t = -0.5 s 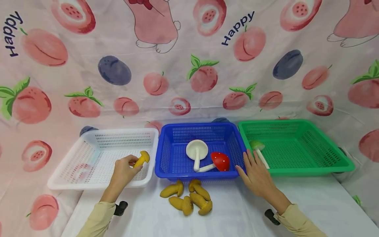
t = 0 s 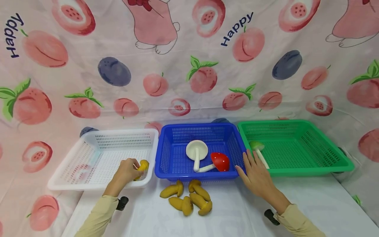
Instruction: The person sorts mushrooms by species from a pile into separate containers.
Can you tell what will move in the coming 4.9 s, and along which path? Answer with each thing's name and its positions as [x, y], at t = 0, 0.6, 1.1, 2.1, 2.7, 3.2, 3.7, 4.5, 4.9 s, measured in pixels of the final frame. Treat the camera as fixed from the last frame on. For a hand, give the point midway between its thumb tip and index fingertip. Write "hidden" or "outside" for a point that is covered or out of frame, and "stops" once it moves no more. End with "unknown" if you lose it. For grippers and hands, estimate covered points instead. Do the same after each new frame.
yellow toy mushroom: [181, 205] [181, 205] [181, 205] [181, 205] [181, 205] [183, 205] [182, 206] [172, 192] [164, 184]
left hand: [142, 171] [148, 167] [155, 169] [168, 189] [179, 204] [182, 206] [181, 208] [172, 194] [164, 186]

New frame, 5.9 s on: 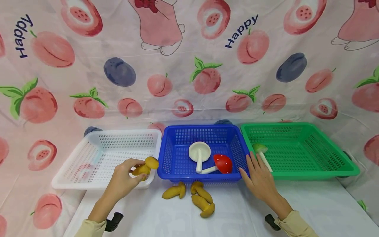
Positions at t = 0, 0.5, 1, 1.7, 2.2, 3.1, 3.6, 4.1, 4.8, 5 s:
yellow toy mushroom: [146, 167] [138, 163] [133, 161] [131, 172] stops
left hand: [146, 169] [138, 165] [133, 165] [130, 173] [142, 166] [158, 173] [165, 184] [171, 192] stops

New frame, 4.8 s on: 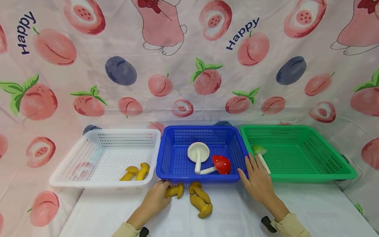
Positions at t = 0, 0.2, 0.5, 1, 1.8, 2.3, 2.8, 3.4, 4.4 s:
yellow toy mushroom: [174, 191] [174, 191] [174, 192] [174, 193] [167, 185] [157, 176] [146, 168] [132, 161] [119, 163]
left hand: [172, 193] [172, 192] [172, 193] [173, 194] [166, 186] [157, 178] [146, 170] [132, 164] [118, 167]

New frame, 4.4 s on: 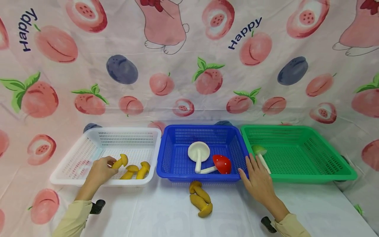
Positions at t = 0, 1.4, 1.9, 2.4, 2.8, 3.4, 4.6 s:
yellow toy mushroom: [120, 162] [118, 170] stops
left hand: [118, 166] [130, 163] [142, 166] [158, 175] [171, 180] [187, 192] [199, 203]

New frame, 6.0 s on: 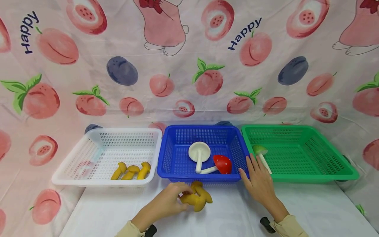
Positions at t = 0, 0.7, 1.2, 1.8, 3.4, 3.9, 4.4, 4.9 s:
yellow toy mushroom: [193, 201] [178, 187] [166, 175] [152, 162] [142, 148] [143, 154] [140, 159] [140, 160]
left hand: [192, 201] [177, 187] [164, 176] [150, 164] [139, 149] [139, 155] [139, 157] [147, 154]

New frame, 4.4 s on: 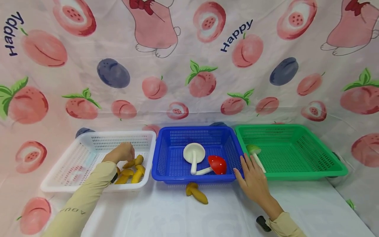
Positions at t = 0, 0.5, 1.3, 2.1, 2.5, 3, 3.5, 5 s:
yellow toy mushroom: [197, 193] [197, 193] [197, 193] [197, 193] [197, 193] [197, 193] [198, 195] [171, 190]
left hand: [133, 160] [141, 157] [152, 161] [169, 176] [179, 185] [194, 196] [202, 200] [178, 198]

